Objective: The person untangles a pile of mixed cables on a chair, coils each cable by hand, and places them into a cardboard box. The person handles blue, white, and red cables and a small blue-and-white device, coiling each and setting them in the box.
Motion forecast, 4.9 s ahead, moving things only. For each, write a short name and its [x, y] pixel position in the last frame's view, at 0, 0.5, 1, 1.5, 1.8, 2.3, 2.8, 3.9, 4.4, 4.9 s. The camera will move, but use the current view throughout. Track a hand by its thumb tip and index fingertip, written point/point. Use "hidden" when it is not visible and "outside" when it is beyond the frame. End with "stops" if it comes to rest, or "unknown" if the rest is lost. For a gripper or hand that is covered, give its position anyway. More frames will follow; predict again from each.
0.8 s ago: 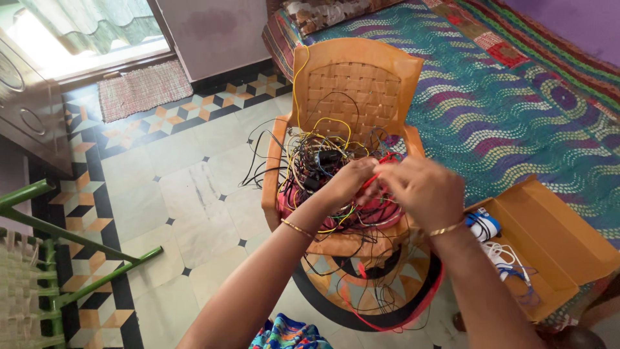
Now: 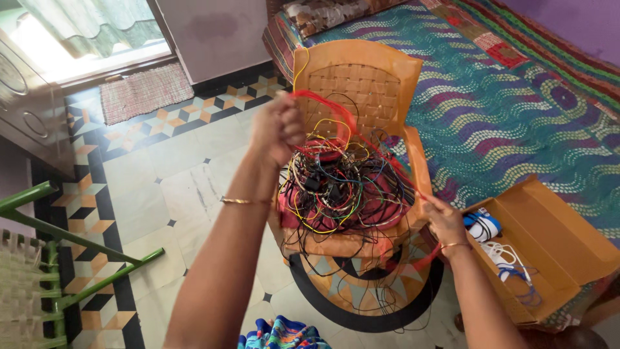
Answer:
red cable: [329, 121] [358, 176] [393, 192] [347, 144] [347, 148] [391, 201] [396, 220] [394, 187] [398, 220] [390, 214]
left hand: [291, 95]/[284, 106] [349, 139]/[356, 152] [381, 159]/[376, 179] [321, 116]/[324, 130] [329, 134]/[333, 145] [386, 178]/[391, 193] [410, 210]/[396, 218] [391, 172]/[379, 177] [403, 211]/[400, 200] [385, 196]/[386, 187]
right hand: [424, 203]/[419, 196] [384, 203]/[381, 196] [425, 158]/[419, 152] [413, 206]/[406, 204] [380, 225]/[389, 229] [384, 192]/[385, 192] [402, 181]/[403, 178] [384, 197]/[394, 181] [413, 185]/[406, 189] [395, 186]/[385, 191]

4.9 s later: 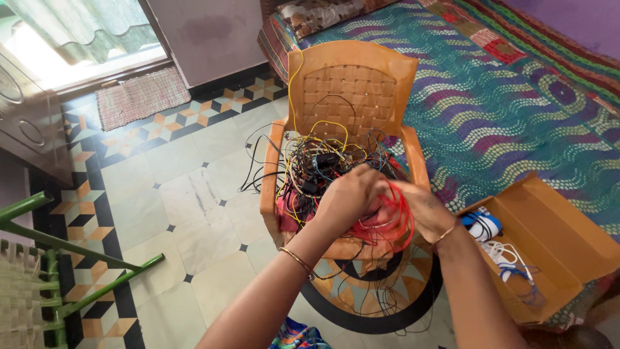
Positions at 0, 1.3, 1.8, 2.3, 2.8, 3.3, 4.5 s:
red cable: [387, 215] [380, 222] [366, 222] [354, 204] [420, 239] [527, 297] [520, 274]
left hand: [381, 198]/[382, 189] [384, 192]/[378, 184] [371, 185]/[369, 189] [352, 177]/[347, 176] [411, 216]/[410, 225] [498, 262]/[503, 270] [509, 266]/[500, 261]
right hand: [391, 187]/[382, 192] [383, 196]/[379, 204] [373, 190]/[377, 177] [374, 182]/[361, 188] [471, 235]/[447, 236] [564, 319]/[556, 305] [547, 278]/[547, 262]

